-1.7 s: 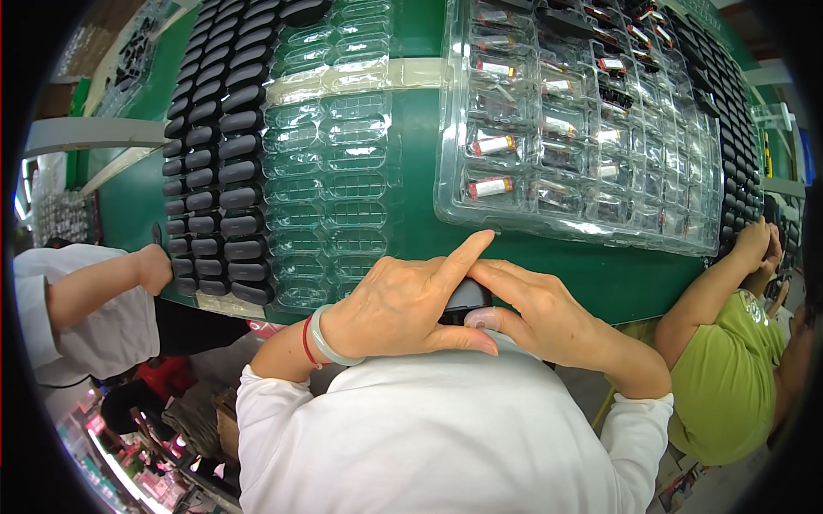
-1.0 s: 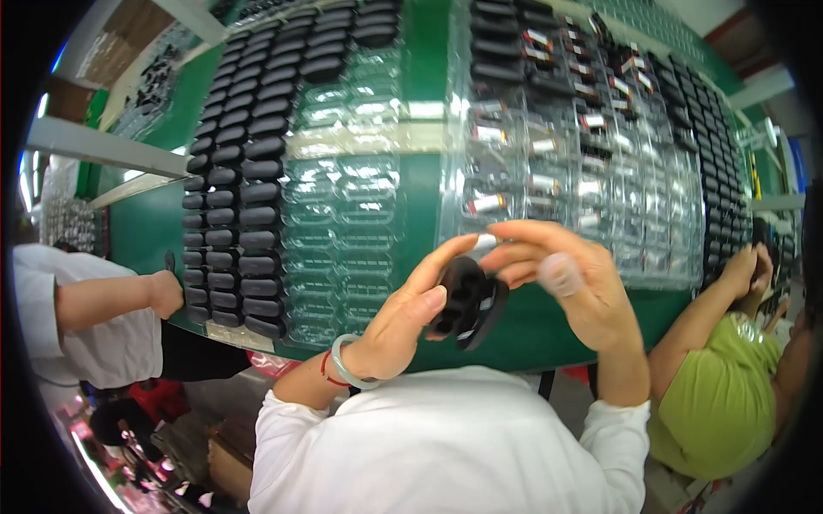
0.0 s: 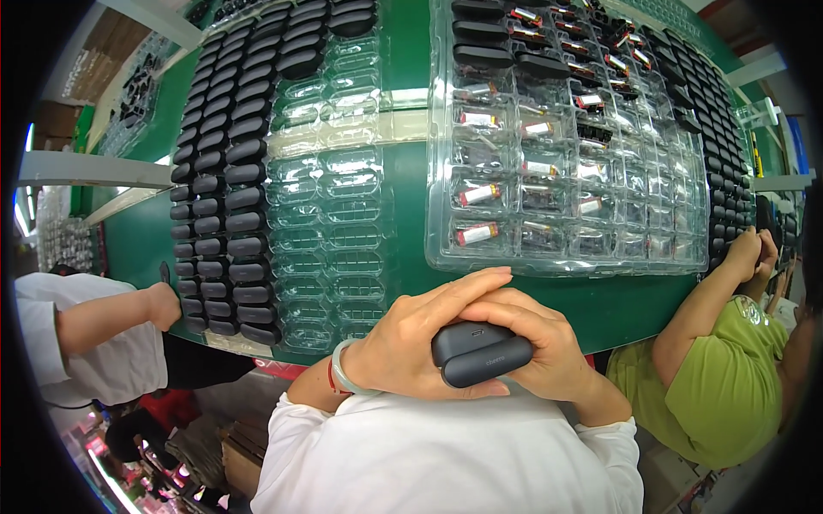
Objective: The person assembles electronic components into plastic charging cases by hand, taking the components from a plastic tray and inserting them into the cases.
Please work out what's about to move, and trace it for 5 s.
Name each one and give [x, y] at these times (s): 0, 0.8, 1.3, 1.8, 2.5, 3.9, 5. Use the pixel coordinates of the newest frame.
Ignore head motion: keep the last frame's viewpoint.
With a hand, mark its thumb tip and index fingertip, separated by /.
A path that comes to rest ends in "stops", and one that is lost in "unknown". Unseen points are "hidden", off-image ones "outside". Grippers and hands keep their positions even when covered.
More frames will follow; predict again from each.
black earbud charging case: [481, 353] [482, 351] [497, 295] [480, 298] [488, 282] [300, 80] [300, 80]
black earbud charging case: outside outside outside outside hidden hidden [376, 70]
left hand: [500, 393]/[506, 269] [506, 378]/[515, 294] [482, 327]/[482, 285] [459, 321]/[476, 272] [470, 309]/[471, 279] [326, 20]/[329, 4] [376, 73]/[397, 52]
right hand: [477, 357]/[463, 311] [465, 359]/[478, 315] [577, 293]/[514, 277] [499, 344]/[506, 288] [537, 265]/[512, 249] outside [526, 32]/[536, 31]

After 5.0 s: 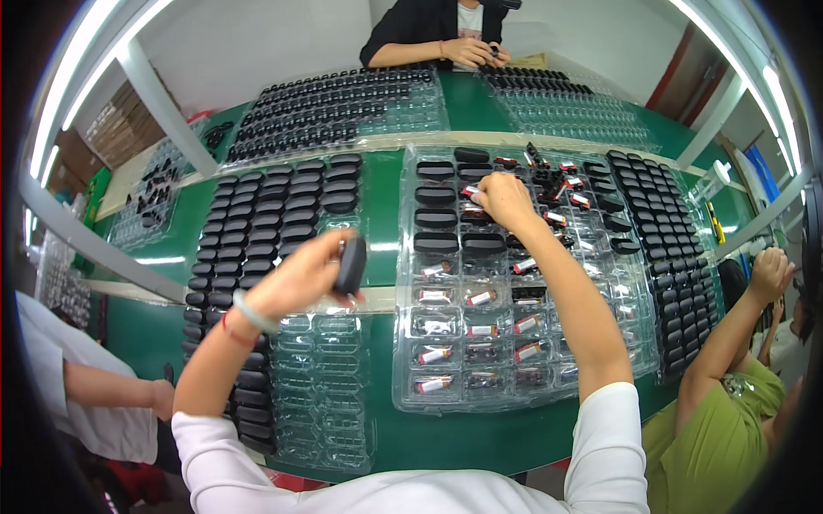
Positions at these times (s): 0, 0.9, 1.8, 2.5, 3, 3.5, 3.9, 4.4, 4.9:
black earbud charging case: [350, 266] [427, 439] [420, 423] [406, 442] [415, 416] [444, 428] [446, 447] [436, 458] [435, 458]
black insert with battery: [473, 195] [468, 436] [456, 418] [448, 432] [457, 451] [459, 444] [470, 457] [461, 461] [446, 469]
left hand: [351, 262]/[367, 242] [393, 427]/[422, 403] [396, 430]/[437, 398] [368, 443]/[432, 431] [414, 438]/[416, 395] [447, 453]/[434, 411] [426, 476]/[461, 413] [409, 496]/[473, 436] [420, 496]/[468, 444]
right hand: [476, 199]/[485, 195] [489, 426]/[475, 415] [460, 440]/[465, 387] [440, 468]/[459, 425] [477, 464]/[470, 448] [466, 453]/[458, 452] [474, 467]/[467, 467] [469, 469]/[460, 472] [470, 479]/[455, 473]

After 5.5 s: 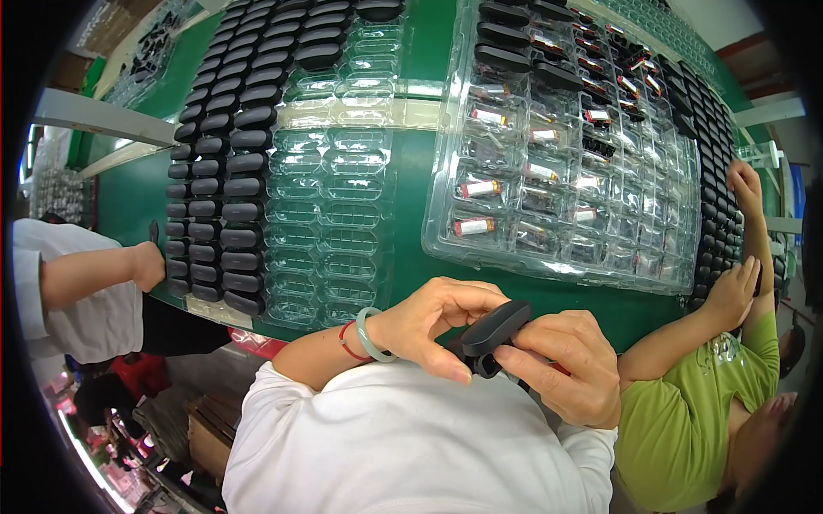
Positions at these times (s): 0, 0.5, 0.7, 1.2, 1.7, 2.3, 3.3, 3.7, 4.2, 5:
black earbud charging case: [494, 337] [494, 327] [493, 331] [500, 315] [491, 291] [489, 337] [514, 294] [490, 282] [467, 308] [314, 74]
black insert with battery: [496, 359] [495, 344] [489, 353] [489, 331] [493, 304] hidden hidden hidden hidden hidden
left hand: [465, 389]/[516, 321] [464, 382]/[520, 316] [460, 385]/[521, 317] [453, 370]/[524, 312] [465, 294]/[492, 281] [442, 321]/[483, 289] [485, 332]/[493, 281] [466, 293]/[472, 273] [460, 322]/[467, 273] [331, 51]/[329, 28]
right hand: [518, 374]/[505, 351] [513, 362]/[504, 341] [509, 365]/[497, 347] [497, 347]/[494, 329] [547, 339]/[565, 282] [503, 332]/[509, 290] [507, 310]/[505, 272] [600, 333]/[533, 262] [478, 330]/[493, 283] [453, 335]/[445, 308]

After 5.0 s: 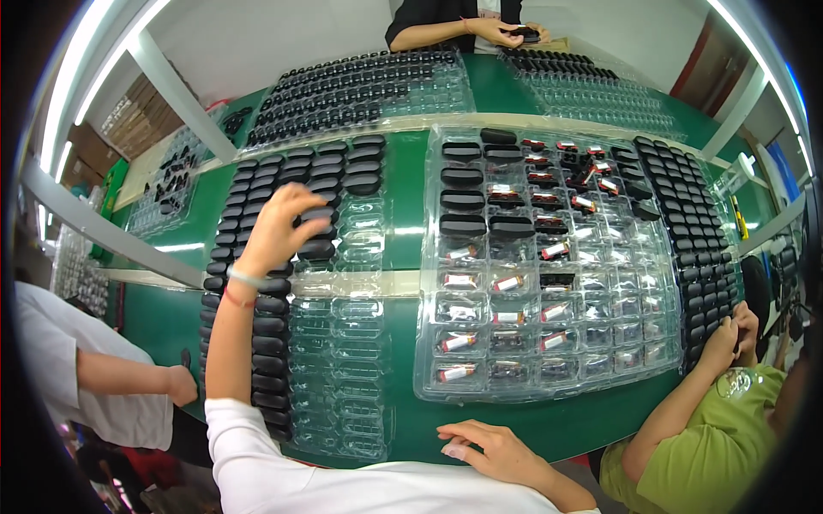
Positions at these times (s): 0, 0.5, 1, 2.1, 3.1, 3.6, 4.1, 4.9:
black earbud charging case: [462, 152] [461, 146] [402, 233] [411, 412] [358, 371] [338, 372] [322, 369] [336, 378]
black insert with battery: [505, 197] [505, 197] [509, 197] [522, 343] [422, 283] [246, 261] [131, 278] [102, 283]
left hand: [325, 227]/[321, 205] [455, 140]/[454, 134] [390, 226]/[416, 208] [379, 406]/[426, 390] [337, 376]/[364, 356] [328, 375]/[355, 357] [322, 372]/[337, 352] [331, 381]/[349, 374]
right hand: [448, 452]/[441, 432] [478, 463]/[465, 442] [514, 195]/[512, 186] [540, 324]/[518, 318] [472, 256]/[465, 238] [439, 165]/[416, 158] [296, 254]/[313, 248] [273, 230]/[282, 229]

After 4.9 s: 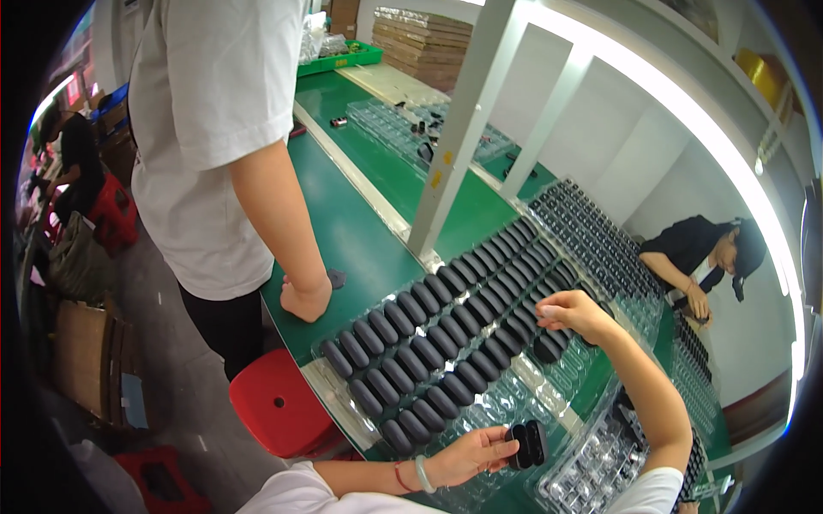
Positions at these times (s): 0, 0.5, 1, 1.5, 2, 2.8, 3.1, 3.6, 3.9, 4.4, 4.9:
black earbud charging case: [527, 445] [518, 444] [554, 489] [548, 492] [564, 498] [571, 496] [555, 493] [560, 497] [566, 491] outside outside
black insert with battery: [628, 465] [628, 465] [614, 465] [623, 469] [558, 512] [564, 496] [579, 507] [578, 507] [576, 505] [565, 505] [564, 503]
left hand: [515, 443]/[521, 445] [510, 453]/[520, 442] [552, 502]/[554, 489] outside/[554, 492] outside/[574, 497] outside/[582, 493] outside/[572, 477] outside/[569, 482] outside/[574, 474] outside/[580, 501] outside/[577, 504]
right hand: [543, 309]/[538, 309] [650, 439]/[662, 419] [624, 469]/[627, 465] [630, 478]/[630, 475] [583, 511]/[580, 506] [570, 506]/[576, 495] outside/[591, 504] outside/[588, 504] outside/[588, 502] [568, 513]/[574, 502] [568, 508]/[570, 502]

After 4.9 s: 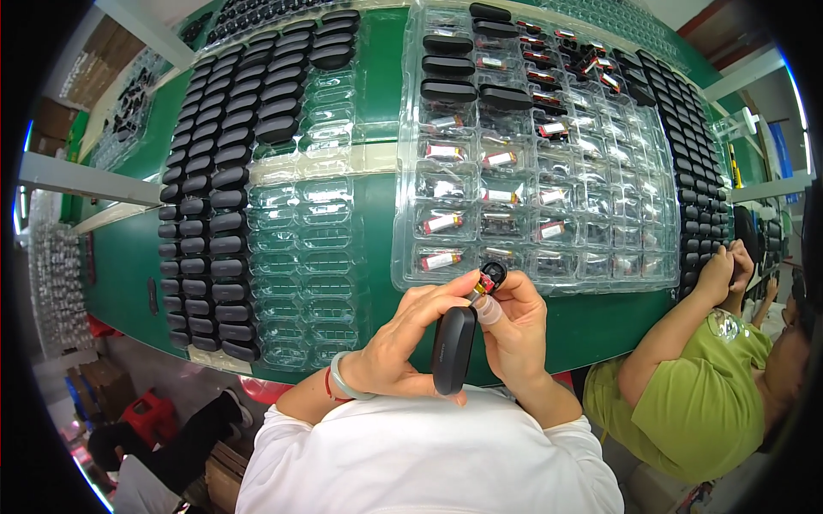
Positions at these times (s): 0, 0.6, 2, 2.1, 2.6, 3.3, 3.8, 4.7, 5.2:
black earbud charging case: [453, 350] [414, 313] [438, 327] [443, 340] [458, 360] [452, 366] [445, 365] [438, 334] [467, 314]
black insert with battery: [486, 283] [464, 332] [441, 344] [445, 360] [468, 379] [461, 384] [450, 387] [437, 352] [461, 330]
left hand: [463, 409]/[469, 299] [382, 366]/[450, 276] [402, 380]/[470, 294] [379, 391]/[477, 303] [429, 419]/[477, 333] [421, 425]/[477, 338] [415, 425]/[476, 340] [401, 387]/[473, 311] [434, 337]/[469, 299]
right hand: [479, 301]/[482, 284] [485, 345]/[472, 338] [467, 349]/[447, 336] [471, 356]/[456, 344] [479, 380]/[467, 372] [466, 390]/[457, 385] [467, 385]/[452, 380] [461, 364]/[440, 349] [474, 339]/[467, 325]

